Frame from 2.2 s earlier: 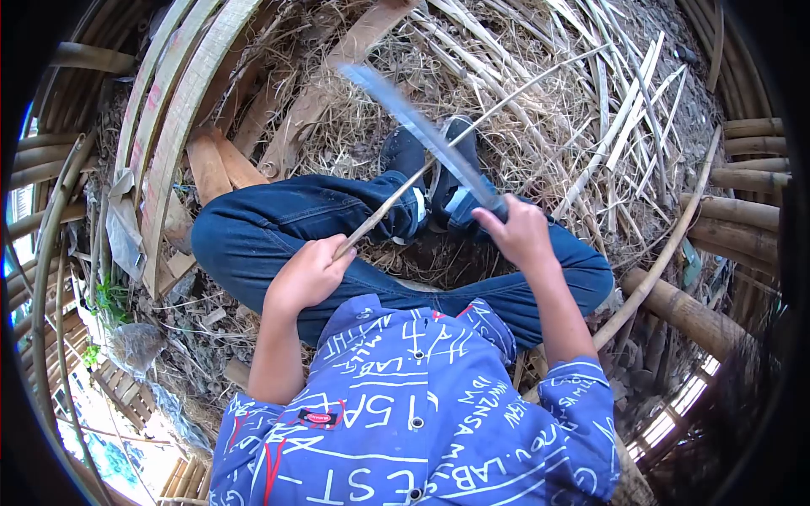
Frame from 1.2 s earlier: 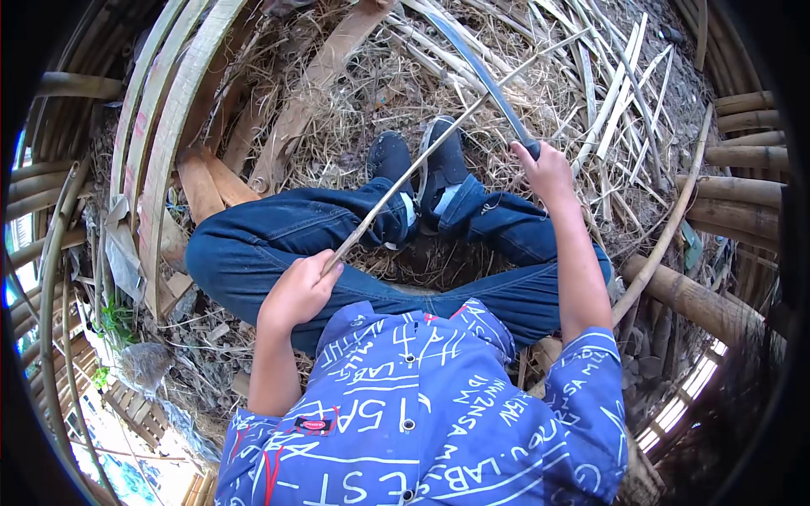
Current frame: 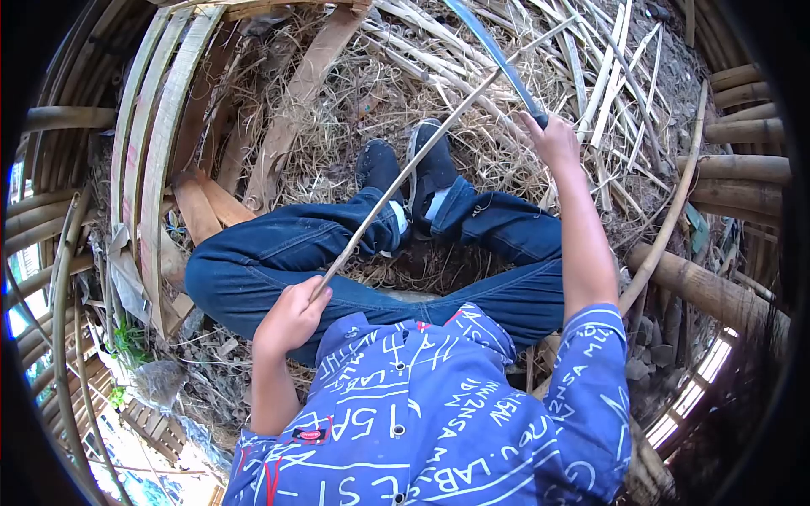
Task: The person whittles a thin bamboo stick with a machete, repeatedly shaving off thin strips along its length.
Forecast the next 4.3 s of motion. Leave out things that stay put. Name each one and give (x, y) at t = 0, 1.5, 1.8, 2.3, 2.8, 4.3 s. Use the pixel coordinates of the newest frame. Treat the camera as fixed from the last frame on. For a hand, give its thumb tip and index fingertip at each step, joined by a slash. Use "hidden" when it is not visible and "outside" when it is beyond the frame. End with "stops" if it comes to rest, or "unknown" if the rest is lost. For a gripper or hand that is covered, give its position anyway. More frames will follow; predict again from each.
machete: (505, 66) (516, 67) (527, 67) (520, 69) (517, 71) (404, 137)
thin bamboo stick: (430, 143) (428, 151) (430, 153) (429, 152) (429, 152) (386, 164)
left hand: (329, 287)/(319, 296) (324, 295)/(316, 306) (324, 297)/(316, 309) (322, 298)/(316, 310) (321, 295)/(310, 316) (262, 254)/(247, 260)
right hand: (519, 110)/(543, 126) (535, 105)/(564, 115) (550, 102)/(579, 108) (544, 110)/(568, 124) (542, 112)/(569, 119) (408, 222)/(418, 233)

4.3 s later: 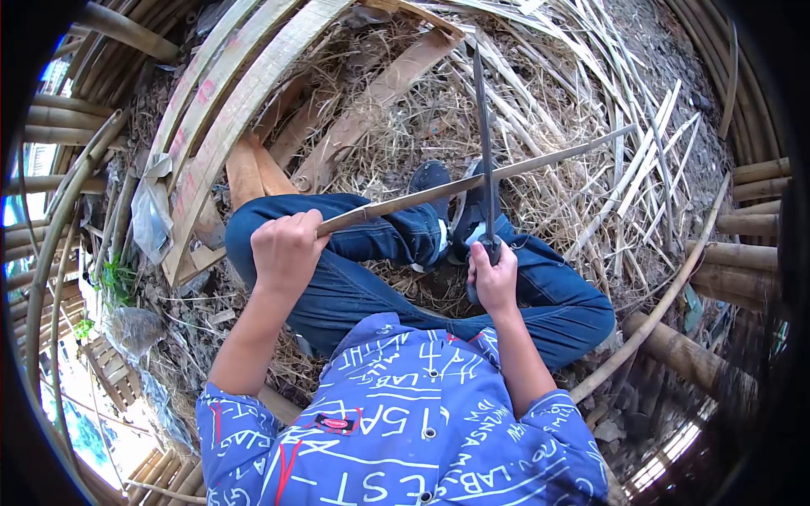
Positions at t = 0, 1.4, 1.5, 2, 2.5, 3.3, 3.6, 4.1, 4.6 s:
machete: (487, 164) (432, 154) (432, 157) (456, 166) (454, 170) (493, 166) (512, 168) (494, 175) (516, 181)
thin bamboo stick: (471, 182) (526, 179) (528, 180) (528, 184) (525, 186) (524, 194) (518, 203) (516, 209) (508, 212)
left hand: (327, 228)/(314, 228) (409, 236)/(404, 227) (415, 235)/(407, 229) (415, 240)/(406, 236) (413, 241)/(403, 237) (404, 259)/(397, 254) (391, 274)/(383, 269) (382, 284)/(376, 278) (362, 301)/(359, 297)
right hand: (473, 238)/(474, 250) (445, 238)/(458, 231) (448, 239)/(461, 231) (487, 241)/(501, 232) (488, 243)/(502, 233) (520, 238)/(530, 233) (538, 234)/(546, 231) (528, 243)/(536, 239) (552, 241)/(558, 236)

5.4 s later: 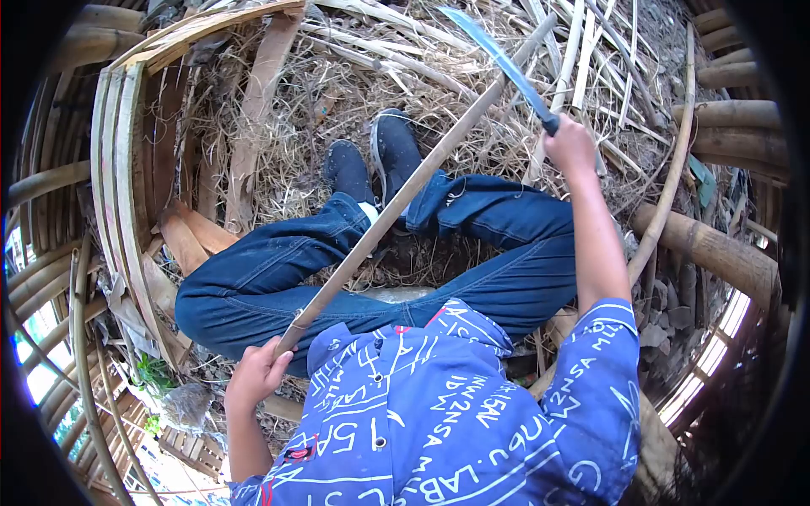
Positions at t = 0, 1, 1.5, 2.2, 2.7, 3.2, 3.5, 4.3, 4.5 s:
machete: (513, 72) (275, 248) (268, 231) (350, 139) (304, 207) (333, 152) (383, 93) (359, 129) (361, 124)
thin bamboo stick: (415, 181) (376, 175) (349, 165) (345, 172) (356, 167) (358, 166) (364, 162) (371, 154) (373, 154)
left hand: (288, 351)/(287, 346) (283, 348)/(279, 333) (288, 310)/(284, 302) (290, 309)/(286, 305) (292, 308)/(287, 305) (292, 309)/(289, 303) (290, 314)/(291, 306) (294, 309)/(293, 303) (296, 309)/(294, 303)
right hand: (548, 127)/(558, 124) (370, 295)/(374, 278) (347, 278)/(351, 259) (426, 200)/(438, 186) (393, 237)/(401, 223) (413, 204)/(424, 190) (454, 153)/(463, 144) (444, 166)/(452, 151) (449, 162)/(457, 145)

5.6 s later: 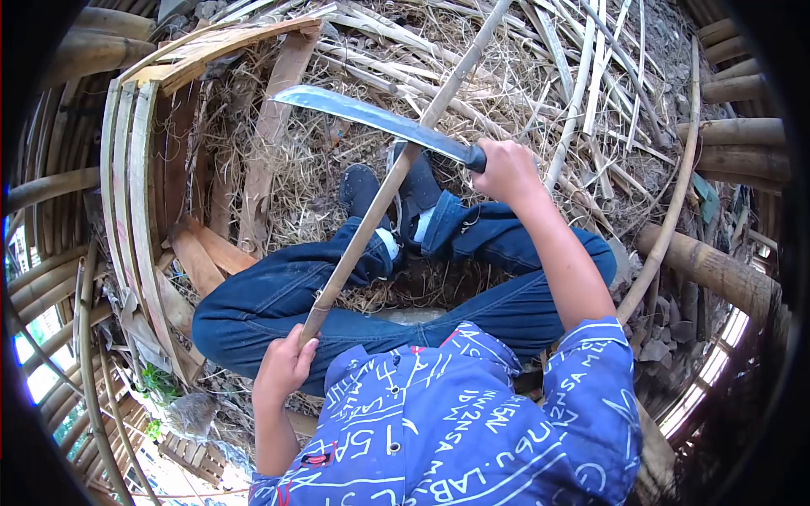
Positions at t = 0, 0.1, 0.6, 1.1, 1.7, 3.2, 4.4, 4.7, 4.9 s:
machete: (395, 125) (408, 109) (424, 101) (466, 62) (491, 64) (346, 200) (355, 201) stops
thin bamboo stick: (399, 171) (402, 166) (415, 146) (421, 131) (425, 142) (383, 188) (390, 185) stops
right hand: (477, 164)/(483, 153) (485, 151)/(490, 144) (497, 151)/(500, 139) (529, 109)/(531, 101) (530, 133)/(534, 132) (417, 254)/(426, 240) (429, 233)/(440, 215) (431, 230)/(443, 215) (435, 228)/(446, 214)

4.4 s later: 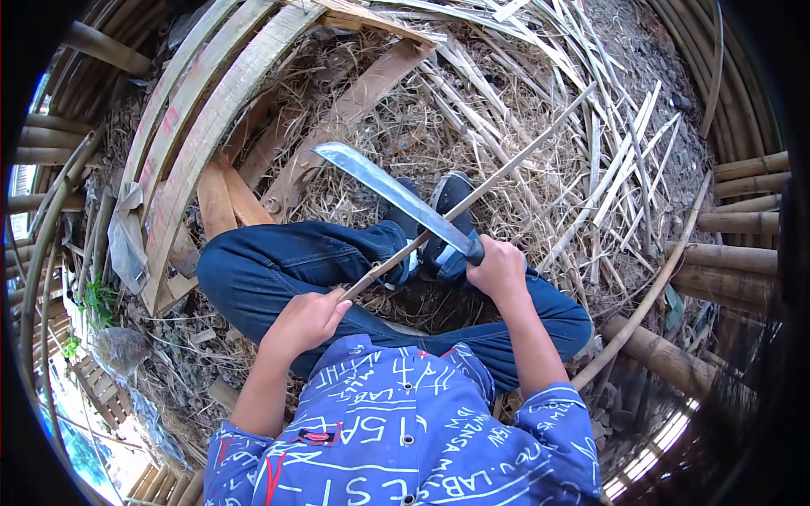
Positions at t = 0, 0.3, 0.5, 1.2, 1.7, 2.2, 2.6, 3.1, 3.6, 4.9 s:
machete: (414, 206) (410, 206) (413, 208) (465, 172) (495, 153) (539, 139) (551, 143) (489, 172) (369, 237) (434, 199)
thin bamboo stick: (464, 204) (463, 205) (463, 207) (474, 198) (484, 189) (495, 182) (490, 193) (481, 201) (481, 204) (466, 203)
right hand: (467, 256)/(480, 245) (469, 254)/(483, 245) (472, 254)/(485, 245) (511, 231)/(517, 225) (532, 212)/(536, 207) (559, 200)/(563, 196) (562, 199)/(566, 197) (507, 258)/(510, 255) (427, 293)/(437, 284) (478, 264)/(491, 257)

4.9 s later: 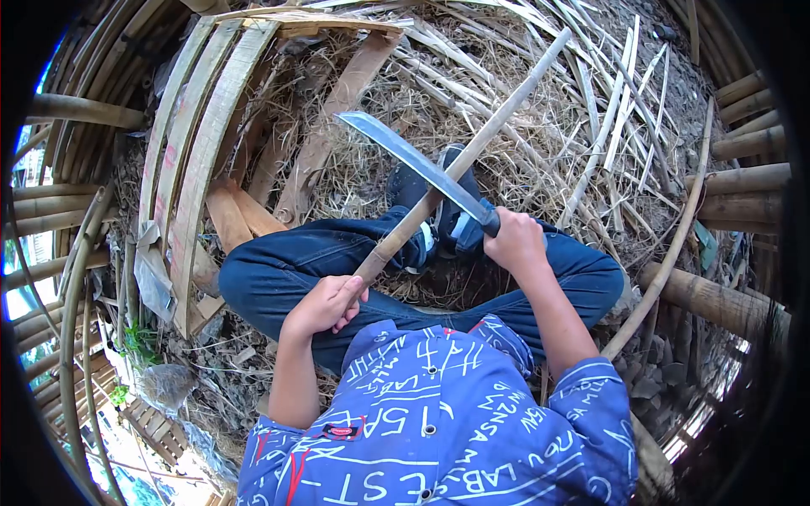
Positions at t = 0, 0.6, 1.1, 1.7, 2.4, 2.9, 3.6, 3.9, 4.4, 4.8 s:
machete: (430, 172) (446, 154) (475, 135) (492, 121) (507, 102) (478, 133) (361, 237) (367, 236) (390, 217) (407, 202)
thin bamboo stick: (458, 167) (466, 163) (470, 160) (470, 157) (475, 154) (477, 163) (469, 172) stops
left hand: (360, 273)/(362, 298) (361, 278)/(364, 299) (362, 280)/(364, 301) (359, 282)/(361, 303) (363, 279)/(365, 301) (371, 280)/(364, 297) (373, 280)/(365, 298) (373, 281)/(367, 293) (377, 285)/(367, 294) (376, 288)/(365, 295)
right hand: (489, 228)/(500, 218) (499, 214)/(507, 209) (526, 195)/(532, 187) (546, 174)/(550, 167) (557, 151)/(562, 147) (512, 207)/(512, 200) (434, 274)/(442, 260) (441, 270)/(449, 258) (459, 259)/(469, 248) (473, 246)/(484, 237)

